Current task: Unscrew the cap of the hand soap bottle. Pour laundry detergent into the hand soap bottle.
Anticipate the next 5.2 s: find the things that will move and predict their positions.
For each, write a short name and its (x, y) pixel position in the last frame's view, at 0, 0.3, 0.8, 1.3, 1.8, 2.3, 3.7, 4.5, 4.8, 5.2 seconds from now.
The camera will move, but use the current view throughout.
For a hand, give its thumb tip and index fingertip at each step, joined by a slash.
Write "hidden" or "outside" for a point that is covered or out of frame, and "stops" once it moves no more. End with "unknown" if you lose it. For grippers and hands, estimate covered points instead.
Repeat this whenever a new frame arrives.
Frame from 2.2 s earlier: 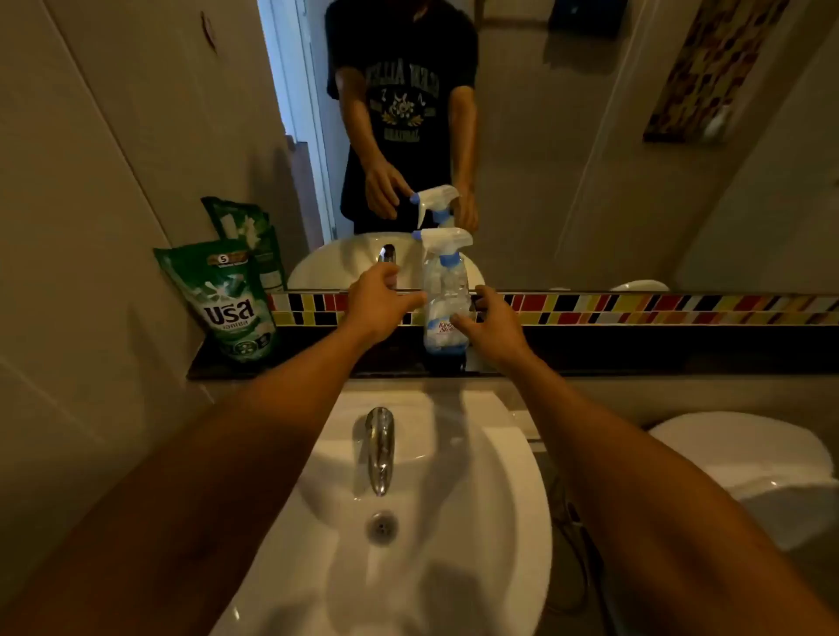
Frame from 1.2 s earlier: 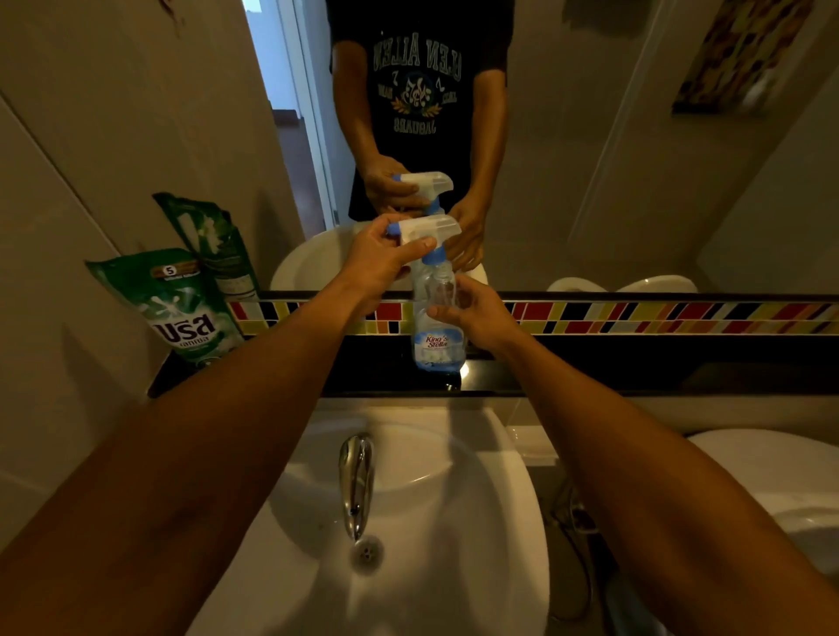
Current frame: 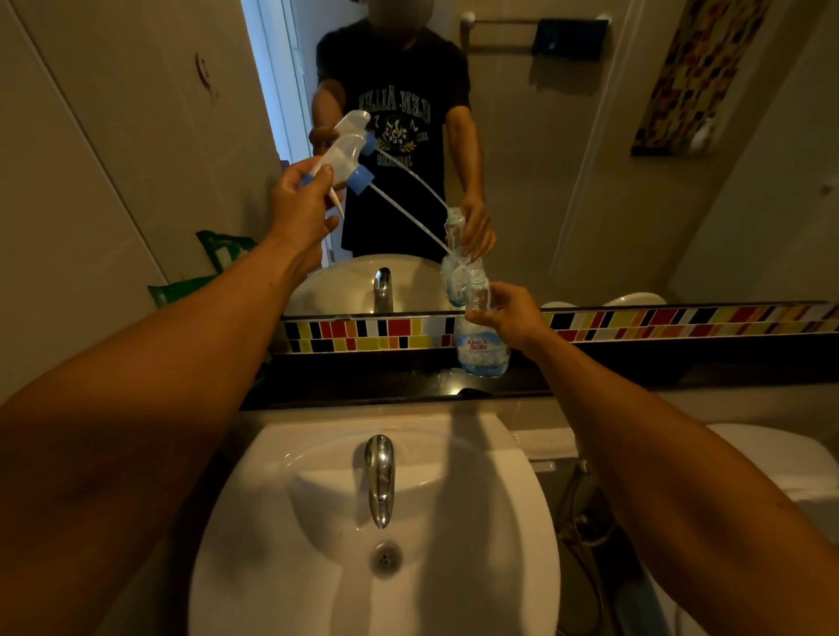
clear spray bottle with blue label: (481, 334) (481, 333) (466, 330) (441, 347) (411, 345) (411, 343) (417, 337) stops
white and blue trigger spray cap with tube: (341, 160) (321, 170) (308, 267) (322, 338) (347, 358) (351, 364) (351, 363) (351, 363) hidden hidden
green laundry detergent pouch: (181, 291) (181, 291) (181, 291) (181, 291) (181, 291) (181, 291) (181, 291) (181, 323) (205, 315) (297, 313)
left hand: (328, 168)/(327, 161) (309, 181)/(309, 177) (304, 273)/(310, 274) (317, 344)/(319, 345) (340, 367)/(335, 367) (341, 377)/(340, 376) (173, 340)/(154, 314) (191, 321)/(194, 323) (222, 297)/(228, 295) (300, 272)/(306, 267)
right hand: (469, 316)/(472, 296) (471, 313)/(475, 292) (463, 317)/(468, 296) (440, 331)/(443, 309) (409, 330)/(410, 309) (414, 345)/(416, 310) (264, 340)/(267, 314) (272, 327)/(266, 330) (308, 318)/(304, 322) (335, 337)/(372, 293)

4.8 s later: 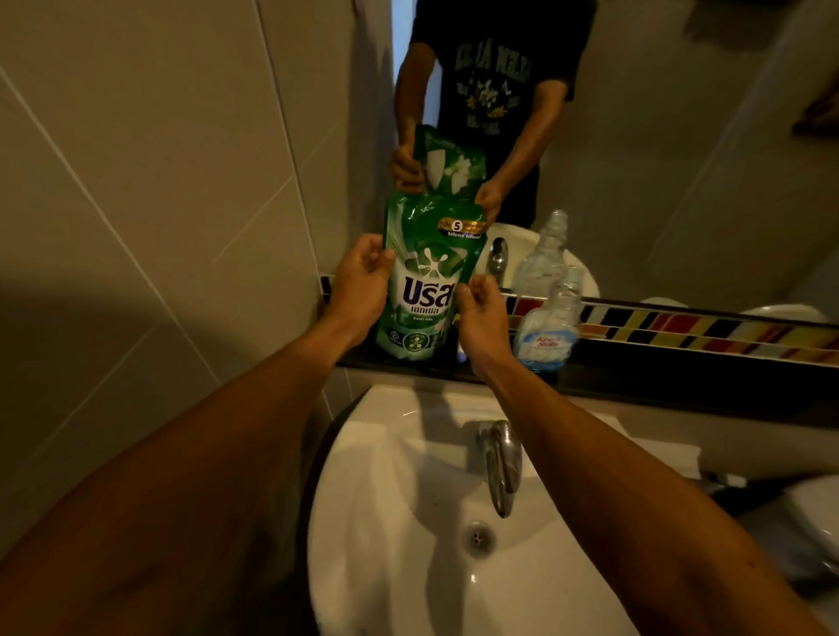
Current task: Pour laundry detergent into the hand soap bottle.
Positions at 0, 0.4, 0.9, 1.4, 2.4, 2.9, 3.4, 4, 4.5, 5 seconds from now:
green laundry detergent pouch: (426, 279) (531, 281) (538, 308) (538, 321) (533, 308) (531, 306) (528, 302) stops
left hand: (389, 253)/(398, 252) (491, 238)/(497, 233) (498, 265)/(501, 254) (503, 272)/(504, 232) (517, 256)/(517, 212) (518, 251)/(519, 211) (519, 247)/(522, 209) (520, 242)/(525, 203) (524, 236)/(529, 201) (525, 236)/(532, 201)
right hand: (463, 287)/(457, 291) (521, 319)/(564, 273) (539, 342)/(588, 292) (544, 352)/(583, 304) (544, 330)/(571, 297) (540, 329)/(568, 298) (543, 324)/(567, 293) (540, 322)/(566, 292) (545, 320)/(569, 291) (546, 319)/(571, 287)

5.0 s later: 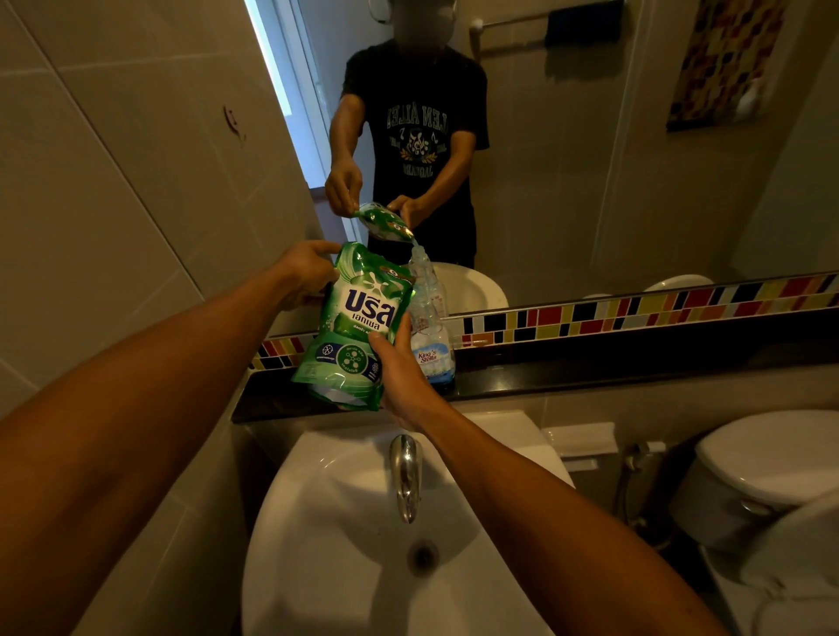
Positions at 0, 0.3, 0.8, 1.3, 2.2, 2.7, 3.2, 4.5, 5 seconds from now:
left hand: (337, 278)/(345, 251) (337, 277)/(345, 250) (335, 275)/(344, 248) (335, 273)/(343, 247) (336, 268)/(345, 244) stops
right hand: (368, 338)/(394, 308) (368, 337)/(391, 305) (366, 336)/(390, 303) (365, 335)/(389, 303) (365, 331)/(389, 302) (361, 328)/(389, 301) (361, 326)/(385, 297) (360, 323)/(381, 295) (361, 331)/(387, 302)

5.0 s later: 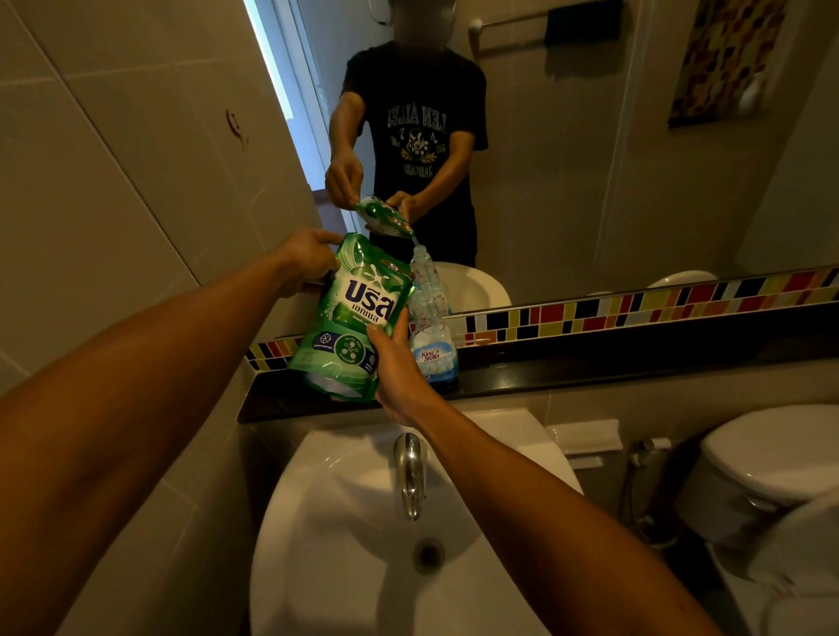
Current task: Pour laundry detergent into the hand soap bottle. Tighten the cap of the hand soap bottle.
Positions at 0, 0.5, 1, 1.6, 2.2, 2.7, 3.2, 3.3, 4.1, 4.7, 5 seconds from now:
clear spray bottle with blue label: (433, 337) (433, 337) (433, 337) (433, 337) (433, 337) (433, 337) (433, 337) (433, 337) (431, 345) (448, 357) (462, 370)
white and blue trigger spray cap with tube: hidden hidden hidden (372, 369) (372, 369) (372, 369) (372, 369) (372, 369) (381, 369) (350, 345) (308, 299)
green laundry detergent pouch: (357, 316) (375, 335) (343, 345) (239, 352) (231, 350) (238, 348) stops
left hand: (336, 266)/(348, 242) (342, 308)/(339, 286) (316, 329)/(318, 323) (223, 350)/(222, 344) (215, 354)/(213, 345) (280, 379)/(269, 376) (357, 378)/(341, 363) (361, 373)/(345, 361) (388, 373)/(373, 366) (352, 350)/(347, 346) (312, 309)/(305, 299)
right hand: (364, 329)/(389, 301) (385, 352)/(410, 319) (389, 339)/(382, 332) (297, 340)/(294, 342) (285, 336)/(287, 333) (322, 379)/(333, 353) (416, 359)/(435, 331) (421, 345)/(443, 316) (418, 324)/(419, 303) (432, 332)/(434, 311) (438, 347)/(439, 324)

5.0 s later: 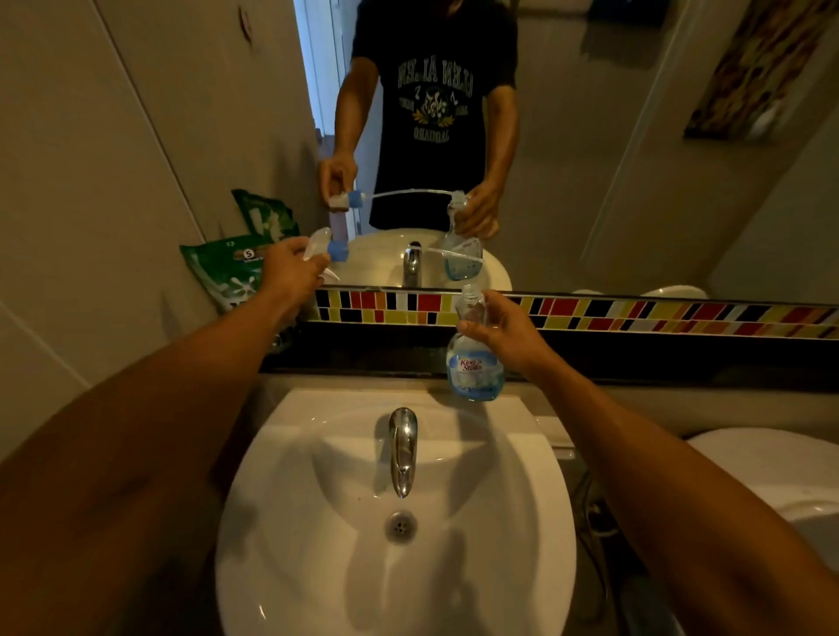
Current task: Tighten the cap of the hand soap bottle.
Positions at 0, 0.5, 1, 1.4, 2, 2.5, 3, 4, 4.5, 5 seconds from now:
clear spray bottle with blue label: (475, 351) (487, 347) (468, 343) (445, 334) (439, 339) stops
white and blue trigger spray cap with tube: (323, 248) (299, 205) (349, 157) (415, 205) (414, 220) stops
left hand: (326, 259)/(318, 247) (308, 213)/(298, 189) (361, 183)/(349, 130) (418, 231)/(424, 178) (433, 242)/(417, 195) (429, 241)/(415, 192) stops
right hand: (462, 325)/(464, 300) (469, 309)/(474, 285) (445, 305)/(449, 277) (423, 291)/(429, 263) (409, 291)/(414, 261) stops

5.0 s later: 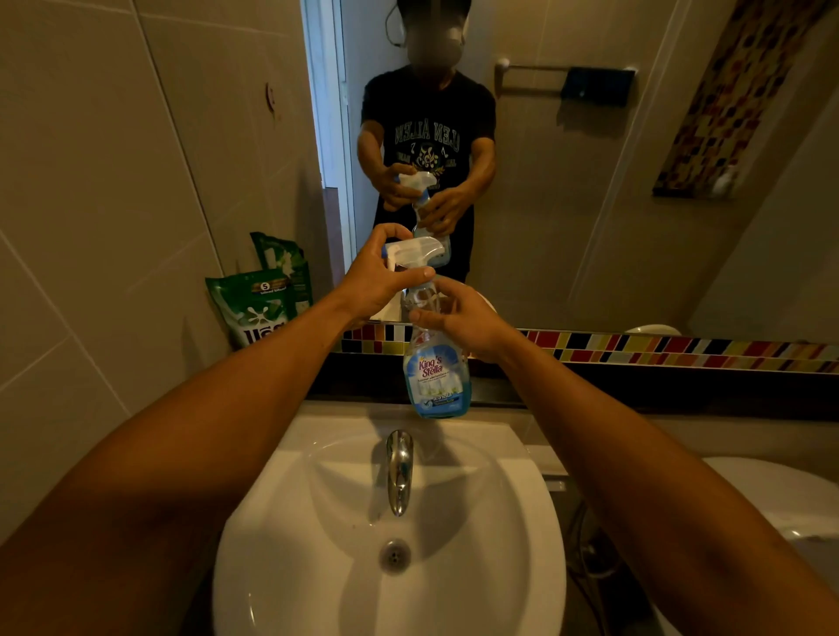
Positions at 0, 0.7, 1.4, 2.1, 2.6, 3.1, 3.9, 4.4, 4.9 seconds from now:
clear spray bottle with blue label: (435, 363) (432, 362) (433, 363) (432, 365) (434, 365) (435, 362) (434, 373) (441, 358) (464, 348)
white and blue trigger spray cap with tube: (414, 253) (414, 251) (415, 253) (413, 256) (415, 256) (414, 251) (424, 267) (449, 284) (478, 283)
left hand: (429, 271)/(412, 236) (425, 271)/(409, 235) (420, 274)/(408, 239) (419, 278)/(407, 240) (421, 278)/(408, 242) (428, 272)/(410, 237) (438, 289)/(424, 251) (435, 321)/(420, 275) (457, 365)/(444, 333)
right hand: (413, 315)/(413, 290) (412, 312)/(412, 291) (412, 312)/(413, 294) (412, 315)/(414, 299) (411, 317)/(413, 301) (411, 314)/(412, 292) (421, 327)/(418, 307) (436, 331)/(437, 310) (467, 322)/(467, 303)

